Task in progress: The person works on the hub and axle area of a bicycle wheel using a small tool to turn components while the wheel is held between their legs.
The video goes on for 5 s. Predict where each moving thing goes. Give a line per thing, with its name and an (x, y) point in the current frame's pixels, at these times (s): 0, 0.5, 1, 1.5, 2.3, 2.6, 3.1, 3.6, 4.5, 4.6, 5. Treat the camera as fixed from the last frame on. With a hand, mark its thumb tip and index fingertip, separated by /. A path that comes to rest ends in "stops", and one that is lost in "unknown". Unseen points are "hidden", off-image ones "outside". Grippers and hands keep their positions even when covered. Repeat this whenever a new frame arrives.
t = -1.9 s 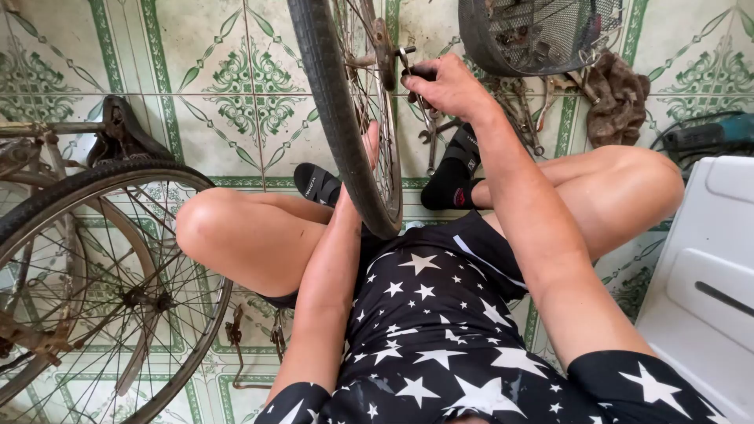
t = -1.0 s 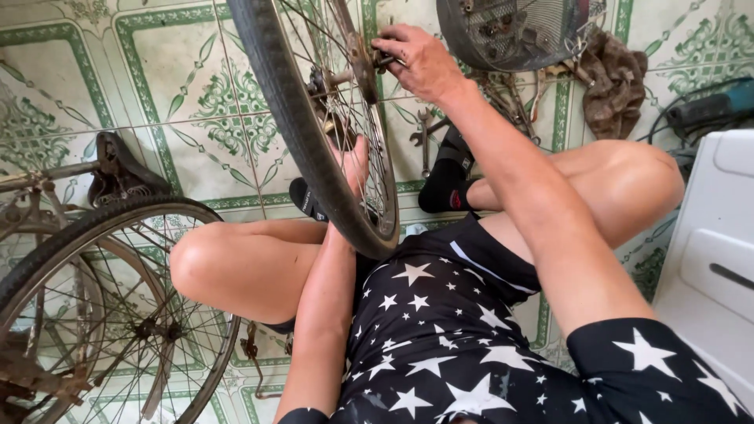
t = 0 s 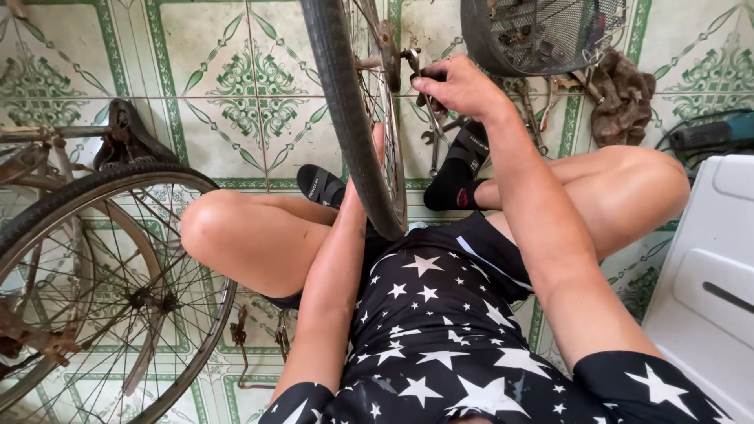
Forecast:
bicycle wheel with grey tire: (358, 104) (366, 107) (367, 106) (360, 104) (344, 101) (359, 104) (364, 106) (354, 104) (325, 97) (326, 96) (346, 102)
small silver wrench: (425, 94) (422, 93) (422, 88) (417, 81) (428, 94) (424, 93) (419, 91) (412, 68) (419, 94) stops
rusty wrench with black handle: hidden hidden hidden hidden (359, 113) hidden hidden hidden (344, 110) (346, 110) (354, 114)
left hand: (384, 133)/(377, 125) (386, 124)/(377, 118) (386, 126)/(379, 119) (386, 135)/(380, 128) (379, 140)/(376, 135) (383, 135)/(380, 131) (385, 136)/(383, 132) (381, 137)/(380, 134) (367, 120)/(348, 108) (367, 122)/(345, 108) (372, 133)/(375, 130)
right hand: (414, 83)/(417, 88) (412, 83)/(414, 87) (411, 78)/(413, 83) (411, 78)/(408, 74) (423, 88)/(421, 87) (415, 85)/(416, 88) (410, 83)/(412, 87) (414, 77)/(411, 63) (414, 86)/(412, 83) (415, 86)/(413, 88) (410, 83)/(411, 90)

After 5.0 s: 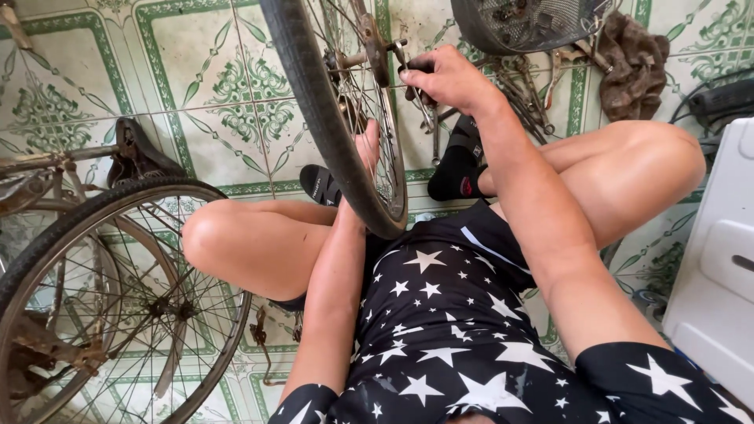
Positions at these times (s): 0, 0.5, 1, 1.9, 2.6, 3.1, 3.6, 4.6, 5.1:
bicycle wheel with grey tire: (342, 100) (356, 103) (353, 100) (347, 96) (352, 105) (353, 105) (345, 101) (312, 86) (332, 81)
rusty wrench with black handle: (351, 112) hidden hidden (355, 106) hidden hidden (353, 108) (335, 115) (349, 106)
left hand: (371, 130)/(374, 126) (381, 126)/(383, 120) (381, 129)/(381, 121) (375, 130)/(373, 116) (381, 127)/(377, 111) (381, 126)/(376, 106) (378, 129)/(371, 106) (361, 127)/(331, 109) (367, 124)/(343, 112)
right hand: (403, 76)/(405, 83) (402, 68)/(408, 77) (401, 65)/(407, 75) (404, 63)/(407, 74) (401, 66)/(404, 76) (401, 70)/(403, 75) (401, 70)/(400, 61) (408, 88)/(411, 82) (421, 96)/(420, 83)

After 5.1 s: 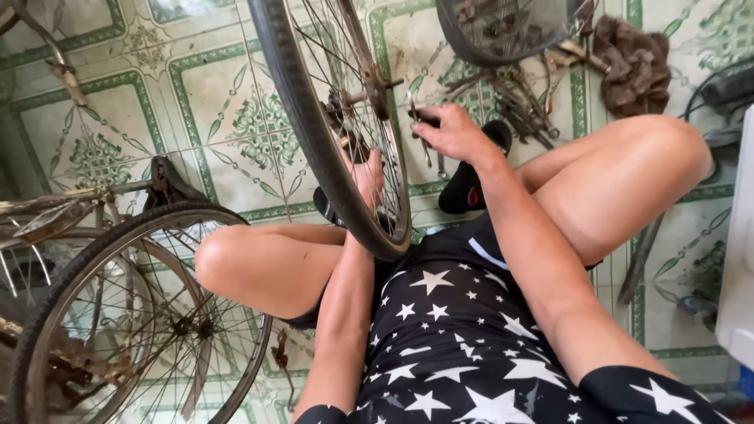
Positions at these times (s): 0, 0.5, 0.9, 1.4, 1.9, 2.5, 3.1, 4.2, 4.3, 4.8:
bicycle wheel with grey tire: (336, 120) (334, 123) (348, 131) (373, 136) (362, 133) (371, 132) (370, 133) (355, 132) (351, 132) (345, 129)
small silver wrench: (419, 127) (412, 120) (411, 118) (410, 118) (416, 94) (415, 112) (408, 104) (406, 77) (399, 68) (419, 112)
rusty wrench with black handle: (352, 141) (353, 141) (358, 145) (344, 121) (342, 119) (339, 116) hidden hidden (362, 142) (356, 139)
left hand: (370, 156)/(347, 147) (374, 157)/(371, 157) (378, 159)/(375, 154) (380, 146)/(357, 137) (386, 161)/(364, 150) (384, 148)/(362, 138) (389, 153)/(371, 143) (387, 162)/(376, 150) stops
right hand: (415, 128)/(414, 116) (404, 119)/(402, 107) (405, 116)/(402, 112) (402, 117)/(399, 114) (413, 96)/(403, 84) (411, 116)/(411, 102) (406, 110)/(402, 96) (405, 80)/(392, 69) (417, 78)/(391, 60) (413, 111)/(409, 98)

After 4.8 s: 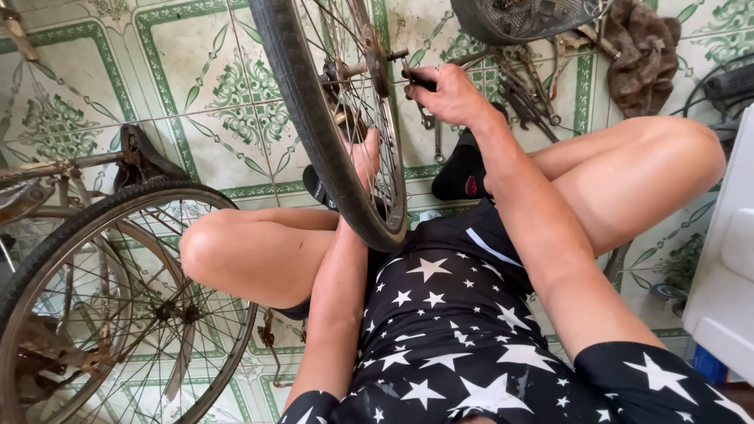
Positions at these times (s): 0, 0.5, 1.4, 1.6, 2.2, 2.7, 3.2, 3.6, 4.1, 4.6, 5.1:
bicycle wheel with grey tire: (336, 108) (342, 112) (340, 117) (338, 114) (341, 107) (358, 112) (359, 115) (347, 114) (345, 112) (359, 114) (373, 116)
small silver wrench: (417, 94) (409, 94) (399, 53) (406, 60) (415, 95) (411, 96) (403, 69) (406, 49) (422, 98) (413, 94) (411, 96)
rusty wrench with black handle: (348, 120) (352, 124) (350, 128) (350, 123) (351, 119) hidden hidden hidden hidden hidden (338, 92)
left hand: (375, 149)/(368, 137) (378, 147)/(373, 138) (375, 148)/(374, 143) (372, 146)/(372, 143) (375, 138)/(373, 128) (383, 131)/(377, 120) (383, 130)/(377, 118) (380, 138)/(371, 124) (377, 140)/(368, 124) (378, 131)/(366, 115) (377, 123)/(343, 110)
right hand: (411, 93)/(407, 78) (405, 93)/(399, 79) (410, 64)/(391, 41) (412, 66)/(402, 52) (406, 89)/(406, 88) (401, 87)/(400, 89) (402, 74)/(399, 64) (408, 57)/(395, 37) (417, 91)/(417, 91) (403, 84)/(406, 93) (402, 85)/(402, 90)

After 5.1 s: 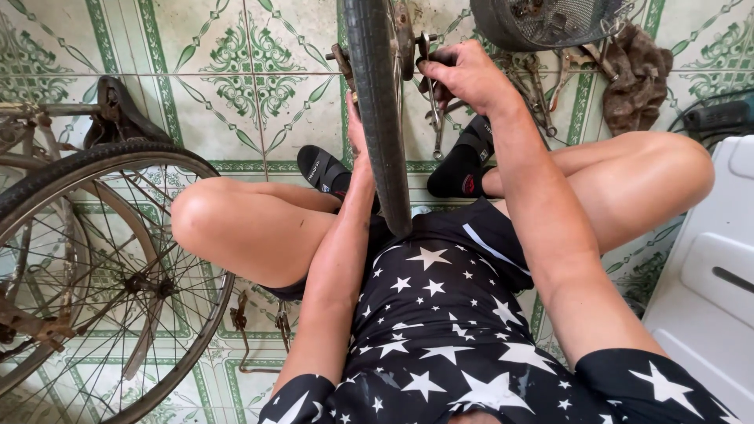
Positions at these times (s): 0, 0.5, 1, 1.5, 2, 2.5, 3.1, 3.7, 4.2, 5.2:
bicycle wheel with grey tire: (379, 100) (376, 98) (364, 94) (363, 93) (373, 98) (384, 99) (394, 103) (367, 96) (371, 96) (398, 101)
small silver wrench: (430, 81) (427, 70) (430, 32) (445, 85) (438, 80) (434, 80) (435, 79) (431, 32) (446, 87) (437, 79)
rusty wrench with black handle: (346, 71) (341, 62) hidden hidden hidden (356, 86) (361, 87) hidden hidden (363, 86)
left hand: (383, 108)/(349, 91) (370, 100)/(368, 86) (376, 114)/(374, 101) (376, 115)/(370, 99) (378, 106)/(365, 89) (390, 110)/(352, 92) (397, 111)/(355, 91) (391, 114)/(363, 93) (384, 108)/(359, 89) (404, 111)/(354, 89)
right hand: (423, 67)/(421, 74) (420, 64)/(416, 60) (424, 41)/(420, 21) (438, 74)/(433, 68) (430, 63)/(427, 68) (428, 68)/(424, 67) (426, 64)/(424, 64) (433, 43)/(422, 20) (437, 70)/(434, 77) (431, 66)/(430, 69)

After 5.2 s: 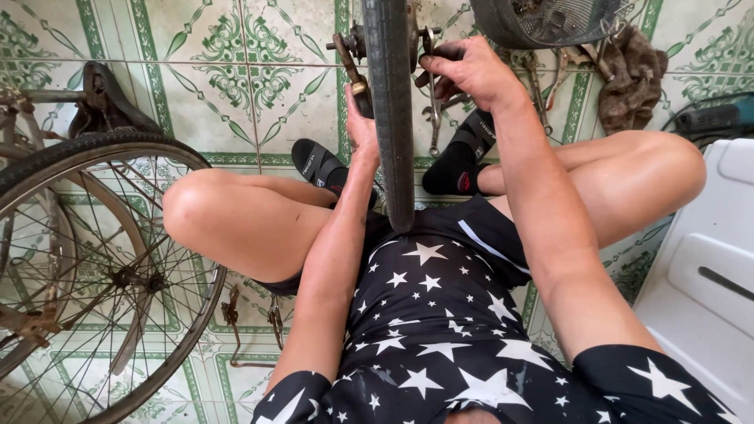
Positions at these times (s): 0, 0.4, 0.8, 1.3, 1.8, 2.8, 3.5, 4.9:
bicycle wheel with grey tire: (390, 97) (386, 98) (384, 99) (364, 96) (362, 89) (393, 94) (383, 89) (399, 89)
small silver wrench: (431, 75) (431, 77) (433, 72) (433, 31) (435, 89) (439, 73) (431, 42) (441, 82)
right hand: (425, 61)/(423, 65) (423, 59)/(422, 62) (424, 58)/(423, 60) (434, 37)/(422, 17) (426, 77)/(424, 76) (428, 52)/(428, 58) (424, 44)/(422, 36) (428, 61)/(427, 67)

